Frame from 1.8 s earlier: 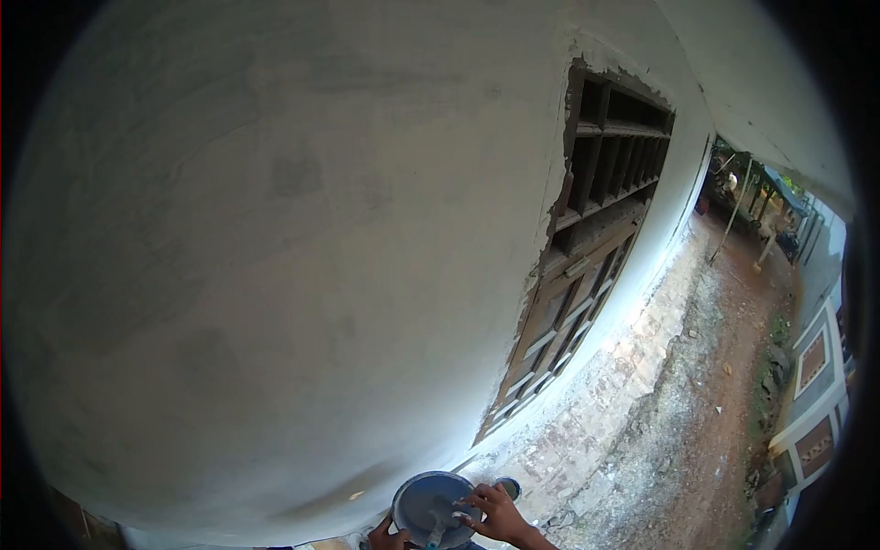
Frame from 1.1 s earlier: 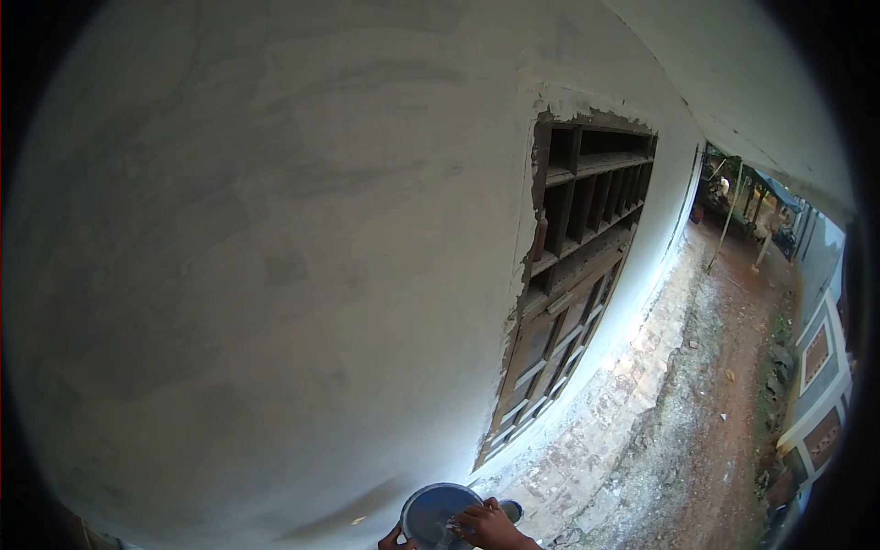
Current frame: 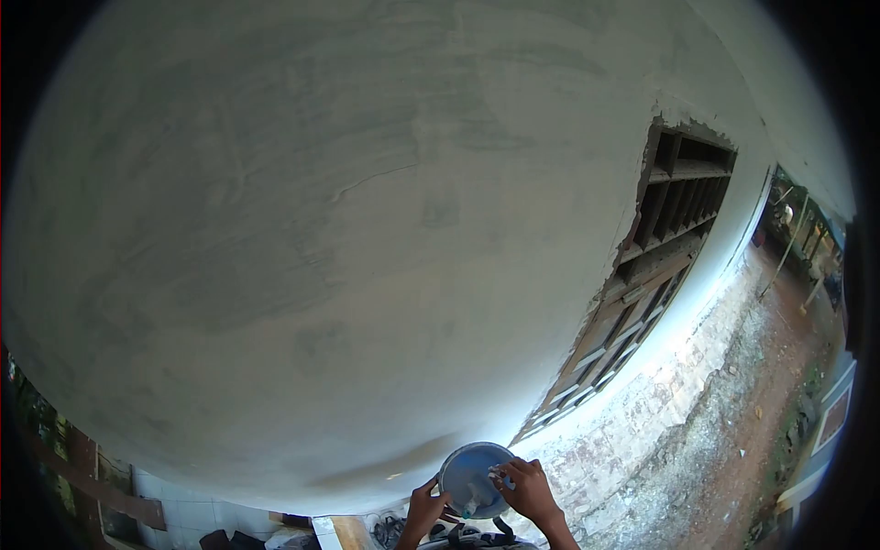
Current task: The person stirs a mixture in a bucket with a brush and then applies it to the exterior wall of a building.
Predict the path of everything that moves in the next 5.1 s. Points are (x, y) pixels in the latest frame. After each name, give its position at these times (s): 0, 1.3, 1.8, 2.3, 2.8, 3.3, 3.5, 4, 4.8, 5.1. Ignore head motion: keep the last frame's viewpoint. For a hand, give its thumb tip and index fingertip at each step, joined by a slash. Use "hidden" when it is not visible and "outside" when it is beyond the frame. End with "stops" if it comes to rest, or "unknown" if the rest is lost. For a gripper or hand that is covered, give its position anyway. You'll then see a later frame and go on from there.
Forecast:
small blue paint bucket: (478, 480) (526, 470) (526, 467) (524, 470) (527, 467) (530, 467) (530, 471) (528, 469) (517, 471) (509, 476)
wide paintbrush: (485, 485) (522, 483) (534, 475) (526, 478) (516, 481) (522, 480) (518, 485) (529, 473) (518, 477) (508, 486)
left hand: (449, 497)/(447, 477) (490, 477)/(498, 460) (492, 476)/(499, 457) (489, 476)/(497, 462) (492, 474)/(498, 455) (495, 476)/(502, 456) (494, 479)/(502, 460) (491, 482)/(494, 458) (483, 487)/(485, 465) (477, 492)/(477, 471)
right hand: (496, 482)/(497, 472) (499, 512)/(508, 491) (527, 489)/(534, 477) (517, 491)/(523, 482) (515, 493)/(518, 484) (521, 495)/(524, 485) (524, 498)/(525, 488) (562, 487)/(554, 481) (553, 493)/(545, 486) (532, 504)/(527, 496)

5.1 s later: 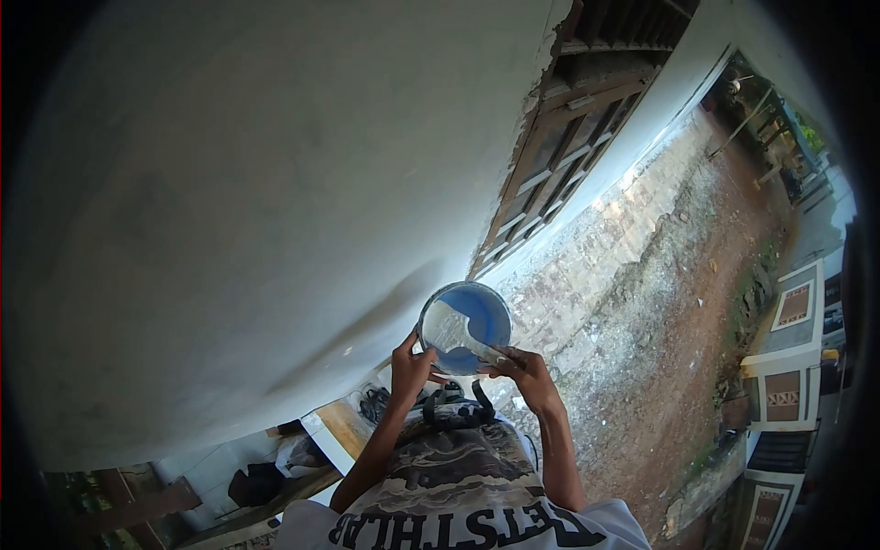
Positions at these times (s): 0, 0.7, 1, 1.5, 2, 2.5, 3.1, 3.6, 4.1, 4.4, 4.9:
small blue paint bucket: (465, 327) (450, 336) (453, 338) (466, 332) (480, 327) (491, 329) (493, 332) (502, 328) (515, 329) (512, 335) (503, 334)
wide paintbrush: (466, 340) (453, 343) (454, 341) (472, 333) (494, 332) (491, 337) (500, 336) (495, 344) (521, 327) (498, 349) (501, 334)
left hand: (433, 353)/(428, 327) (421, 363)/(409, 336) (421, 365)/(412, 338) (434, 358)/(427, 334) (447, 353)/(438, 322) (455, 354)/(450, 323) (456, 355)/(452, 323) (463, 347)/(460, 318) (477, 347)/(474, 316) (477, 352)/(474, 320) (467, 352)/(465, 322)
right hand: (498, 360)/(491, 350) (475, 359)/(480, 349) (477, 357)/(480, 347) (495, 353)/(499, 346) (507, 352)/(514, 341) (500, 352)/(507, 343) (505, 348)/(512, 347) (502, 352)/(505, 344) (524, 342)/(530, 340) (504, 358)/(510, 356) (514, 349)/(520, 339)

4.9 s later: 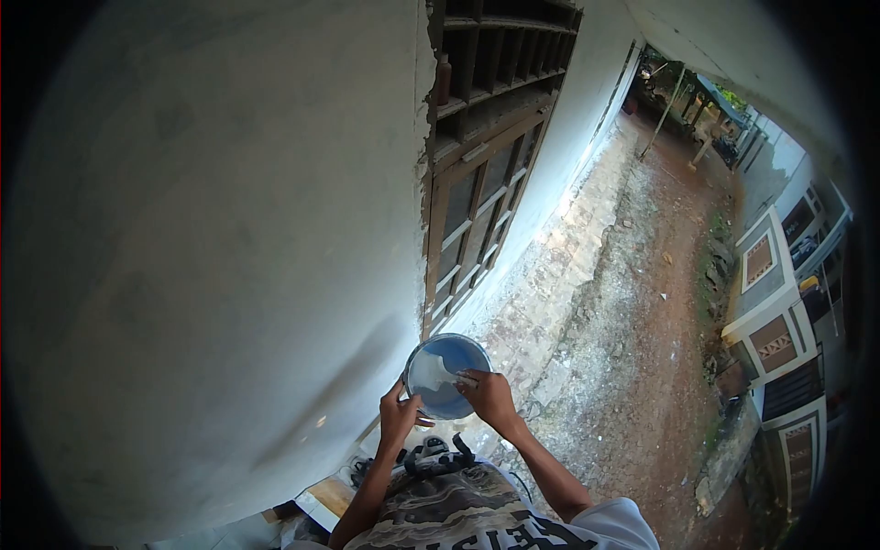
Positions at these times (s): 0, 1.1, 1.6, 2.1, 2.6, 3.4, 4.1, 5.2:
small blue paint bucket: (448, 375) (431, 367) (433, 365) (431, 359) (426, 360) (427, 369) (426, 382) (389, 409)
wide paintbrush: (444, 375) (450, 360) (432, 377) (432, 347) (423, 350) (421, 382) (429, 382) (392, 406)
left hand: (418, 398)/(412, 373) (405, 395)/(393, 369) (407, 395)/(395, 367) (400, 391)/(390, 363) (398, 390)/(385, 363) (401, 398)/(388, 372) (403, 410)/(389, 388) (381, 440)/(365, 427)
right hand: (459, 385)/(463, 376) (464, 376)/(463, 359) (446, 387)/(446, 382) (433, 366)/(436, 355) (427, 371)/(427, 356) (429, 379)/(433, 381) (450, 392)/(447, 405) (416, 408)/(418, 416)

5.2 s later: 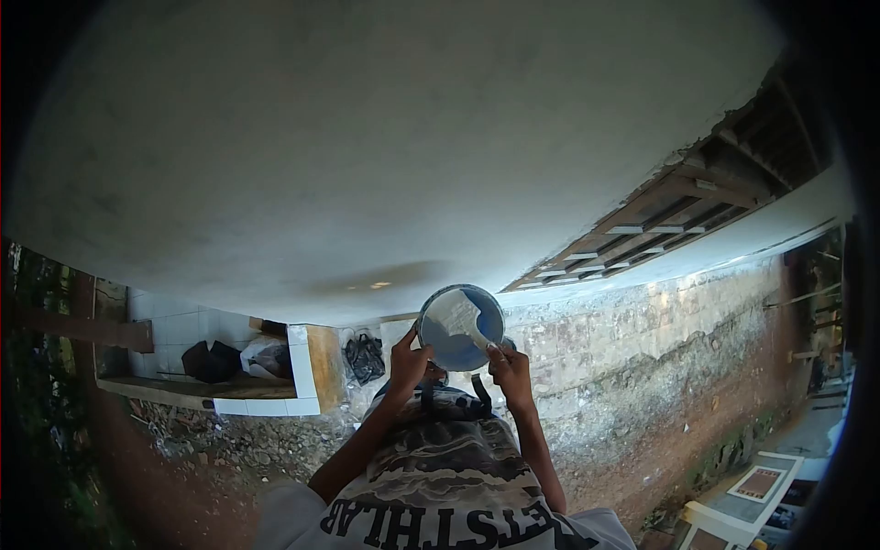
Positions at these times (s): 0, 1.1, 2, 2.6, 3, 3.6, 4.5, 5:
small blue paint bucket: (461, 327) (374, 324) (391, 322) (395, 319) (396, 319) (395, 326) stops
wide paintbrush: (470, 329) (382, 327) (428, 287) (439, 290) (434, 256) (427, 275) (473, 259) (466, 293)
left hand: (431, 348)/(425, 325) (359, 359)/(351, 339) (368, 353)/(360, 331) (370, 349)/(363, 326) (372, 347)/(367, 325) (371, 352)/(363, 330) (378, 353)/(372, 333) (378, 355)/(371, 334)
right hand: (491, 348)/(484, 356) (414, 340)/(419, 355) (446, 308)/(432, 314) (463, 317)/(447, 318) (452, 275)/(441, 283) (439, 291)/(428, 302) (490, 281)/(473, 296) (481, 311)/(469, 319)

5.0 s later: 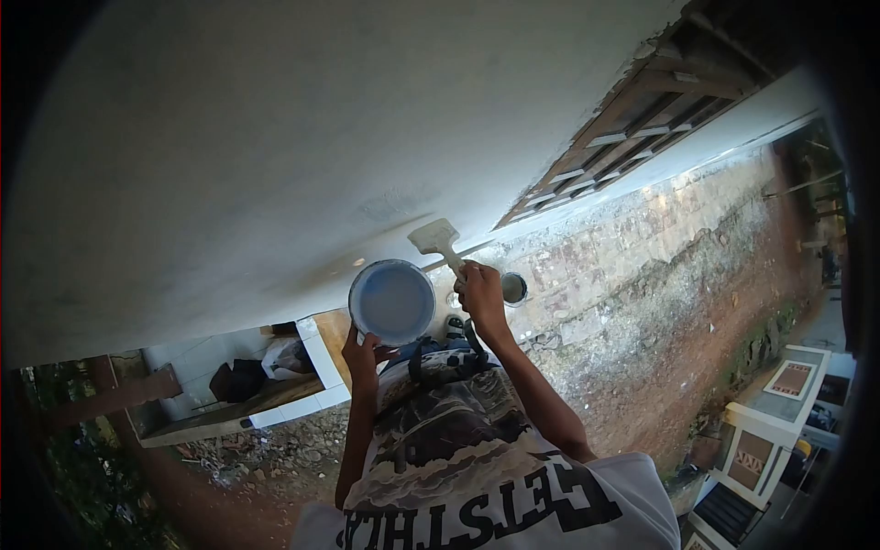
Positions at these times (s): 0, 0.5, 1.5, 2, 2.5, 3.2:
small blue paint bucket: (392, 302) (392, 301) (360, 321) (355, 324) (359, 319) (380, 306)
wide paintbrush: (445, 250) (453, 241) (392, 272) (381, 270) (424, 263) (464, 251)
left hand: (376, 337)/(365, 316) (376, 337)/(363, 317) (353, 356)/(336, 341) (348, 360)/(332, 347) (354, 355)/(336, 340) (370, 342)/(354, 326)
right hand: (466, 265)/(457, 277) (497, 277)/(475, 269) (412, 282)/(406, 295) (422, 296)/(400, 296) (481, 284)/(463, 259) (500, 286)/(508, 269)

